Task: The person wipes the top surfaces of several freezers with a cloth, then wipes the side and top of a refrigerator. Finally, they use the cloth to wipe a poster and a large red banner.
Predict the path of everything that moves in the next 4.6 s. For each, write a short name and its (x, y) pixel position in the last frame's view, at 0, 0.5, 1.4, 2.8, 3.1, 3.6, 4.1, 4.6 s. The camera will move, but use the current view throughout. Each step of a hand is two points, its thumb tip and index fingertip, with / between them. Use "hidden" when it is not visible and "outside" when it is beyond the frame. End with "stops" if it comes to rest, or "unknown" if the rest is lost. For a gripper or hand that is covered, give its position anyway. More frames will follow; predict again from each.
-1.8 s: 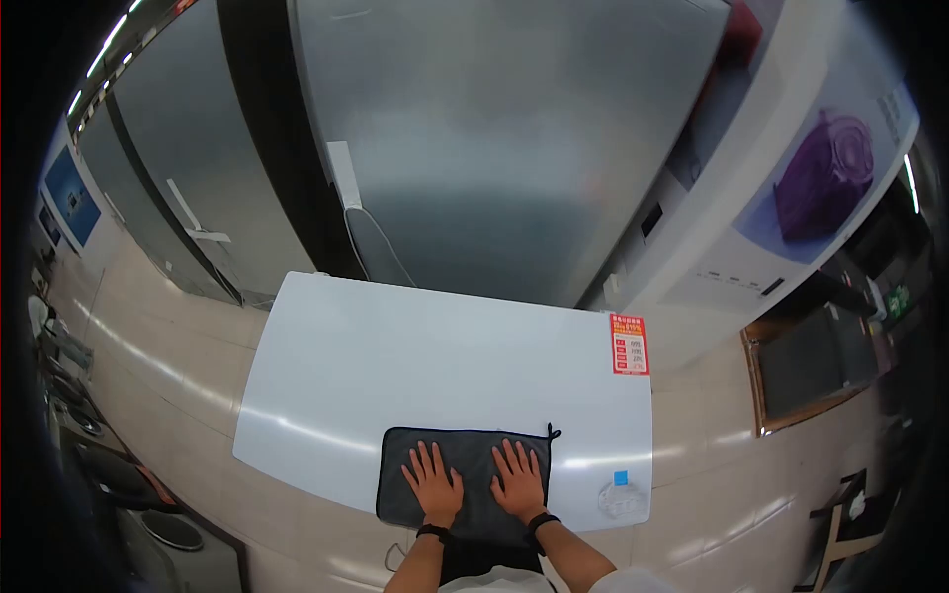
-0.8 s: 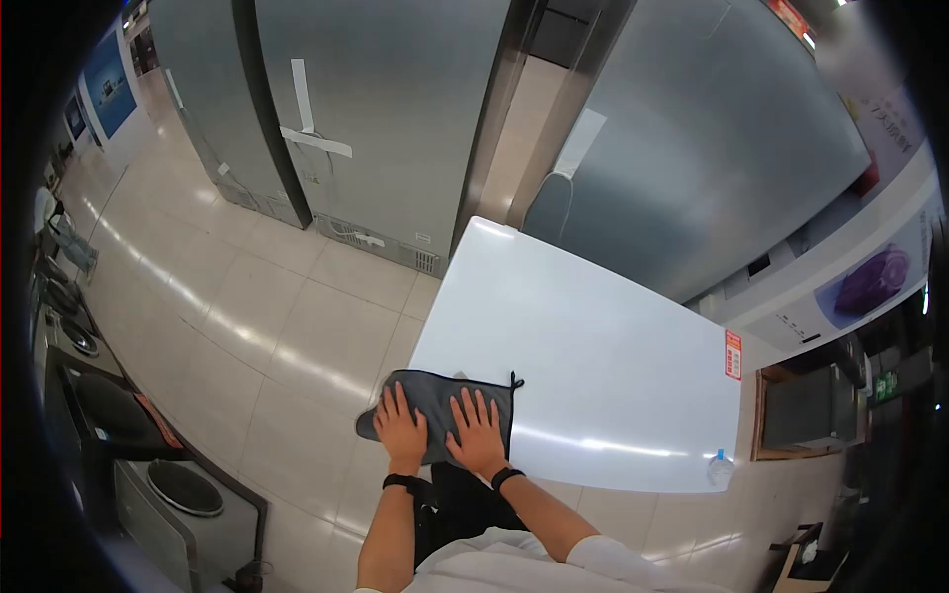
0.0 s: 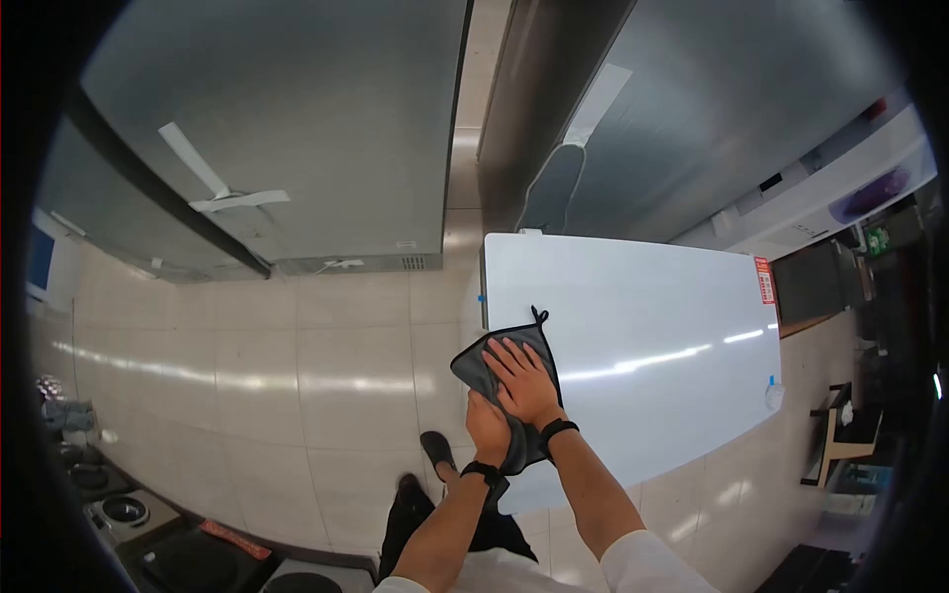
gray and green cleaning cloth: (507, 393) (472, 403) hidden hidden hidden hidden hidden hidden
left hand: (490, 403)/(484, 391) (453, 398)/(465, 379) unknown
right hand: (502, 386)/(487, 352) (482, 384)/(490, 362) unknown

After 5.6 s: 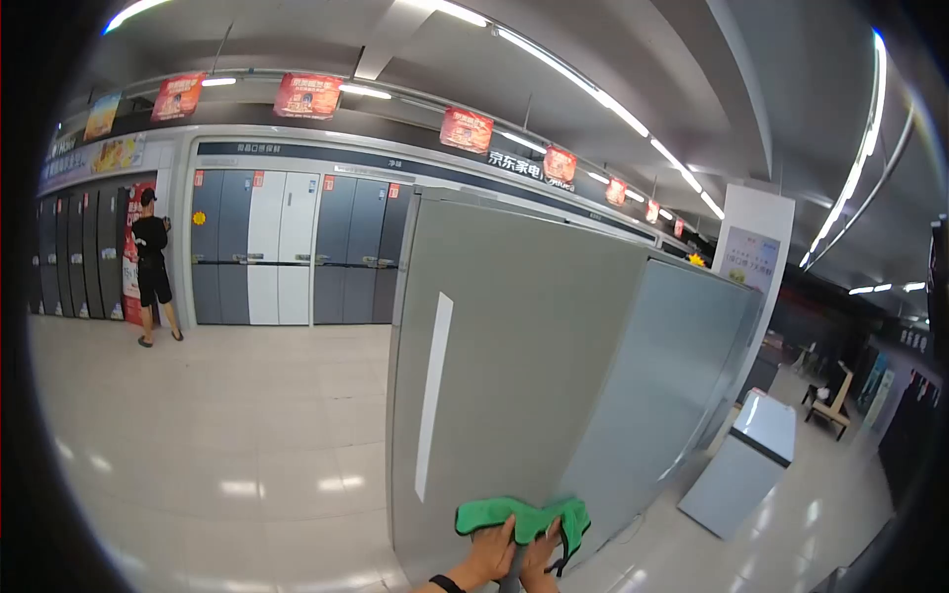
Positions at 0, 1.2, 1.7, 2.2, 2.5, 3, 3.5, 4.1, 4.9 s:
gray and green cleaning cloth: (522, 529) (440, 433) (421, 293) (416, 254) (409, 260) (433, 245) (547, 278) (491, 517) (550, 337)
left hand: (515, 546)/(511, 516) (434, 431)/(441, 405) (412, 292)/(421, 265) (407, 275)/(405, 252) (398, 283)/(394, 255) (416, 247)/(419, 217) (528, 245)/(531, 205) (486, 512)/(502, 499) (543, 335)/(554, 270)
right hand: (526, 530)/(557, 511) (431, 434)/(448, 417) (421, 289)/(433, 285) (397, 240)/(406, 233) (399, 249)/(407, 240) (428, 231)/(436, 209) (550, 250)/(576, 212) (496, 535)/(509, 521) (569, 351)/(583, 352)

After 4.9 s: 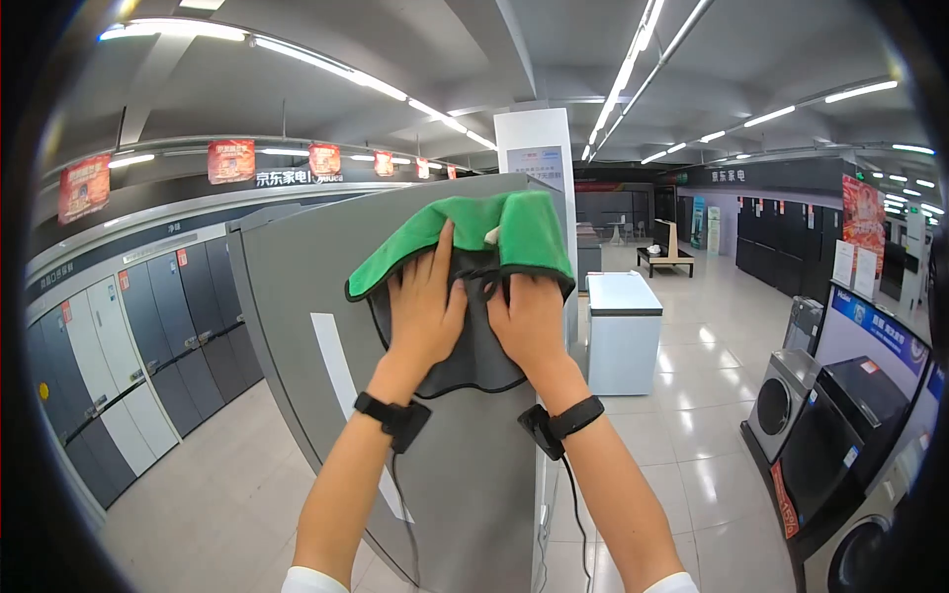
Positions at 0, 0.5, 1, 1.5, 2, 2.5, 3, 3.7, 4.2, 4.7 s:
gray and green cleaning cloth: (467, 285) (509, 506) (490, 468) (390, 368) (362, 426) (353, 480) (319, 405) (330, 422) (309, 444) (229, 358)
left hand: (457, 288)/(444, 225) (506, 517)/(512, 496) (480, 474)/(488, 449) (359, 365)/(362, 329) (349, 430)/(342, 407) (356, 486)/(347, 466) (309, 408)/(303, 382) (321, 432)/(333, 415) (307, 441)/(326, 431) (254, 365)/(277, 353)
right hand: (490, 287)/(501, 282) (518, 518)/(536, 492) (510, 475)/(549, 442) (396, 367)/(406, 337) (360, 428)/(359, 406) (357, 494)/(355, 480) (327, 433)/(334, 417) (310, 438)/(327, 425) (289, 440)/(303, 430) (216, 355)/(205, 332)

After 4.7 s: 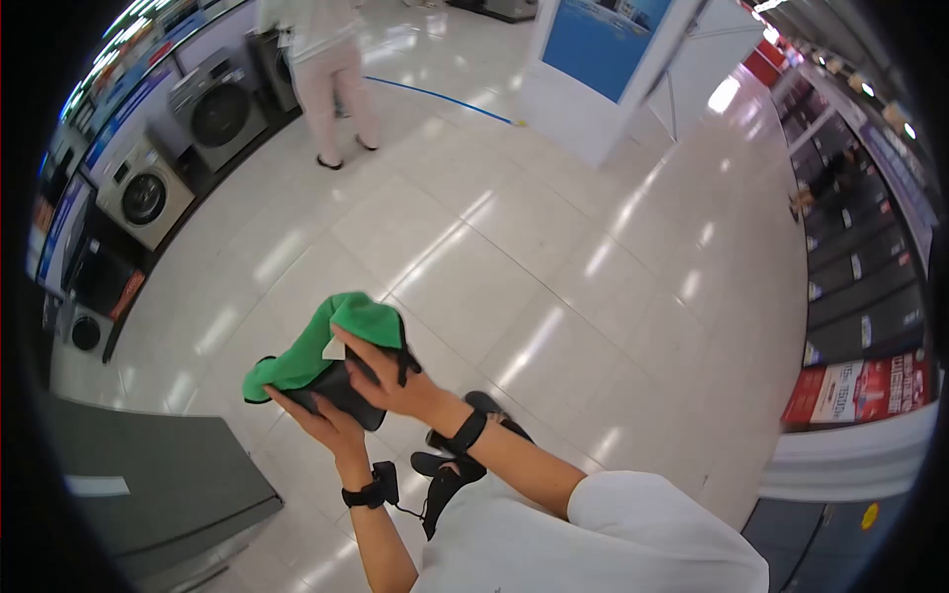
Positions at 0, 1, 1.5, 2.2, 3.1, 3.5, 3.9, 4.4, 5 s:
gray and green cleaning cloth: (335, 360) (489, 408) (697, 113) (590, 31) outside outside outside (616, 0) (603, 47)
left hand: (316, 392)/(269, 382) (443, 402)/(317, 343) (692, 111)/(697, 75) (593, 30)/(589, 11) outside outside outside outside (598, 53)/(595, 43)
right hand: (357, 361)/(341, 322) (575, 393)/(644, 373) (699, 118)/(716, 96) (582, 35)/(583, 22) outside outside outside (628, 8)/(628, 2) (609, 50)/(606, 41)

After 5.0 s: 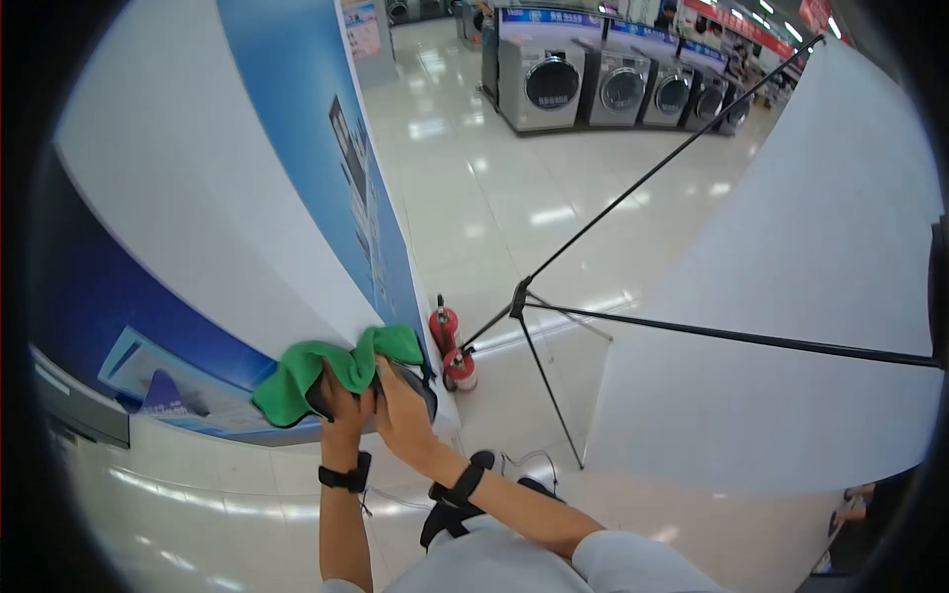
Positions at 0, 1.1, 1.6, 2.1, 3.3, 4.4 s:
gray and green cleaning cloth: (344, 378) (813, 588) (879, 447) (902, 426) (875, 193) (929, 297)
left hand: (362, 378)/(330, 352) (796, 586)/outside (875, 464)/(879, 484) unknown
right hand: (378, 391)/(375, 354) (811, 587)/(842, 554) (868, 468)/(892, 431) (901, 419)/(924, 383) (862, 163)/(861, 135) (918, 266)/(929, 228)

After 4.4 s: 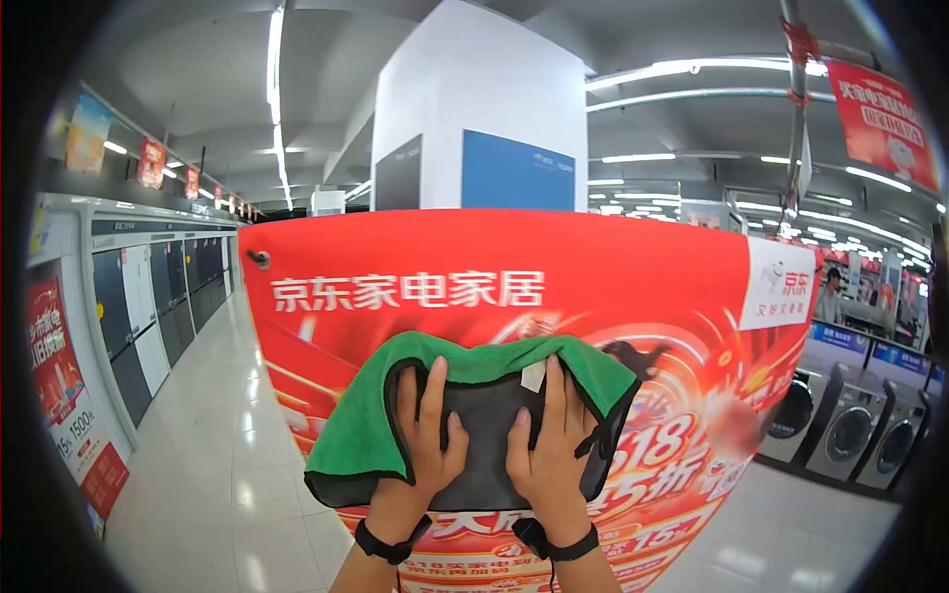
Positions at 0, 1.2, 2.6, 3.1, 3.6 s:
gray and green cleaning cloth: (472, 418) (473, 505) (718, 460) (597, 505) (428, 530)
left hand: (447, 417)/(437, 361) (440, 512)/(415, 480) (729, 465)/(738, 440) (589, 515)/(594, 491) (411, 532)/(393, 502)
right hand: (522, 412)/(555, 357) (497, 510)/(503, 473) (738, 454)/(756, 426) (627, 499)/(655, 466) (466, 539)/(473, 507)

